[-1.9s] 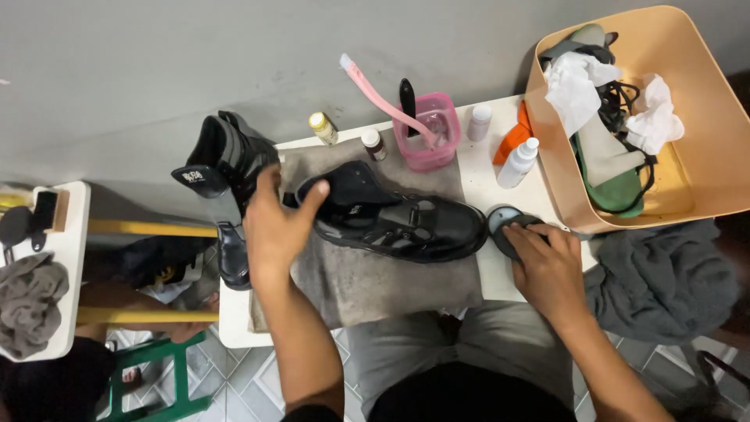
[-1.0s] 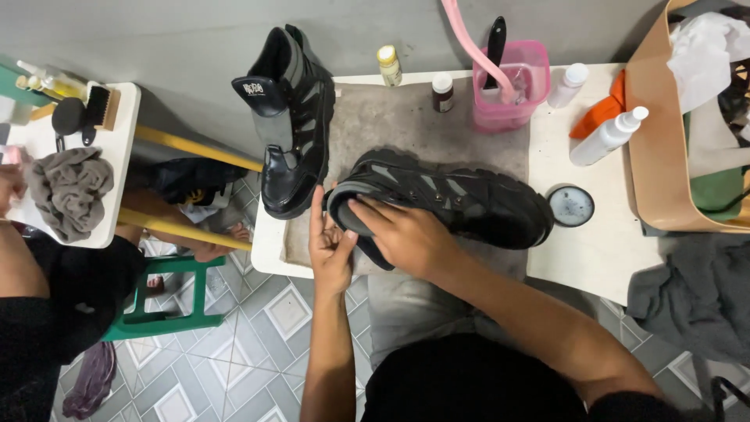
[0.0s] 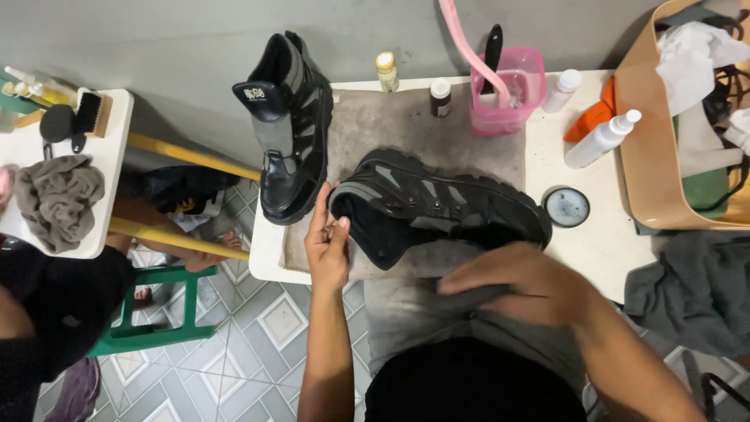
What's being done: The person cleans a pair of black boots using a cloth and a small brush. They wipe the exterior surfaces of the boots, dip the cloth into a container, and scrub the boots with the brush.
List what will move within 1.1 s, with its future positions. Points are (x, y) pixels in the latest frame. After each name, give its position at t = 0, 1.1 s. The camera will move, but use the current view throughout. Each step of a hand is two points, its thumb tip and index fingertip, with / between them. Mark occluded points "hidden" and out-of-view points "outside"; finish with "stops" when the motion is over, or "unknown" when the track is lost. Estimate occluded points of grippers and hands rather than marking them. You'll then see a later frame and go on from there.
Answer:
black boot with gray panels: (437, 205) (412, 187)
round black sponge pad: (475, 298) (555, 206)
left hand: (340, 220)/(319, 189) (343, 175)/(335, 147)
right hand: (486, 301)/(444, 291) (540, 231)/(546, 197)

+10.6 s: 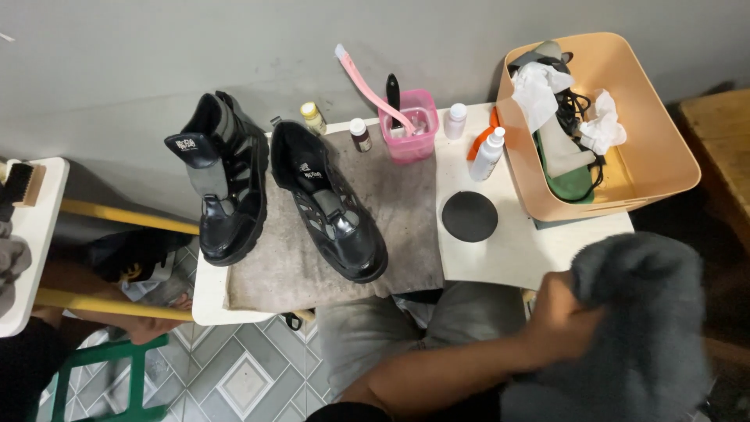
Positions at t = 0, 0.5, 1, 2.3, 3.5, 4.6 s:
round black sponge pad: (470, 216) (470, 216) (470, 216) (470, 216) (486, 224) (481, 217)
dark gray cloth: (633, 322) (682, 330) (647, 351) (595, 264) stops
left hand: (612, 299)/(601, 308) (673, 297)/(646, 313) (646, 303)/(679, 273) (422, 393)/(505, 326) (296, 262)/(298, 258) (293, 267)/(290, 255)

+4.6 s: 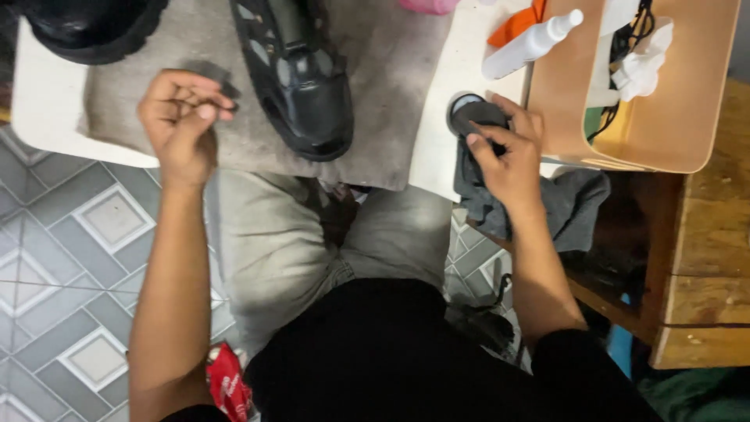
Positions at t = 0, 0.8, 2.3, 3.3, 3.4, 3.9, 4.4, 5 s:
left hand: (215, 106)/(210, 85) (217, 95)/(218, 92) (416, 244)/(440, 207) (297, 192)/(327, 201) (292, 191)/(324, 200) (293, 190)/(324, 200) (288, 195)/(320, 203) (322, 239)/(331, 221)

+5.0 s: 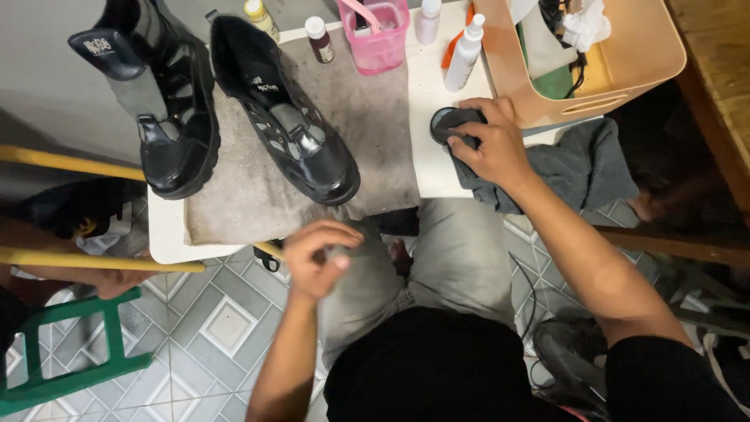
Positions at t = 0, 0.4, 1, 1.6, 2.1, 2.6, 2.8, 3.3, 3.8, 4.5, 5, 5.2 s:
round black sponge pad: (459, 127) (457, 129) (461, 125) (458, 127) (434, 133) (343, 182) (352, 187) (317, 178) (307, 213) (311, 209) (253, 151) (277, 165)
left hand: (347, 252)/(356, 242) (260, 88)/(240, 73) (263, 93)/(172, 57) (210, 107)/(210, 81) (179, 62)/(207, 46) (193, 83)/(217, 60) stops
right hand: (451, 137)/(455, 135) (442, 153)/(452, 131) (449, 135)/(452, 133) (450, 138)/(453, 130) (429, 148)/(425, 133) (345, 203)/(327, 177) (354, 197)/(334, 178) (327, 194)/(300, 169) (314, 225)/(286, 212) (314, 219)/(289, 213) (266, 184)/(242, 181) (280, 192)/(288, 200)

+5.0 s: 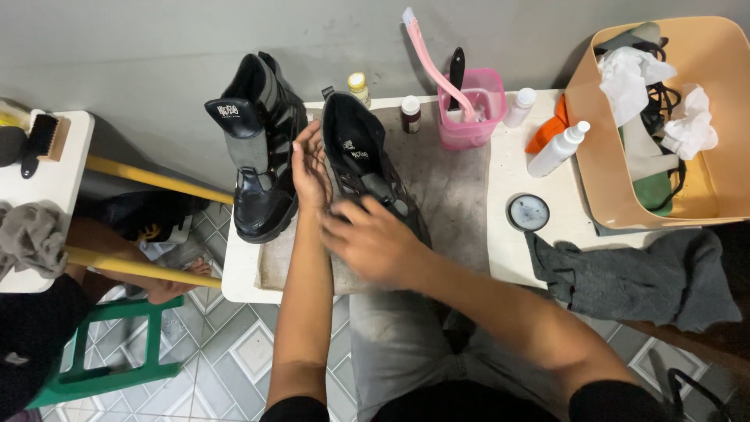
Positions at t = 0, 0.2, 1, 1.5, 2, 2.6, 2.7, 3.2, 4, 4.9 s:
round black sponge pad: (341, 215) (357, 227) (431, 238) (446, 266) (476, 242) (451, 252) (455, 236) (440, 208) (390, 180) (433, 211)
right hand: (347, 247)/(326, 241) (356, 253)/(362, 262) (432, 254)/(424, 226) (443, 276)/(443, 247) (472, 256)/(479, 221) (459, 262)/(450, 241) (456, 246)/(455, 214) (434, 215)/(437, 186) (389, 194)/(383, 164) (431, 224)/(420, 198)

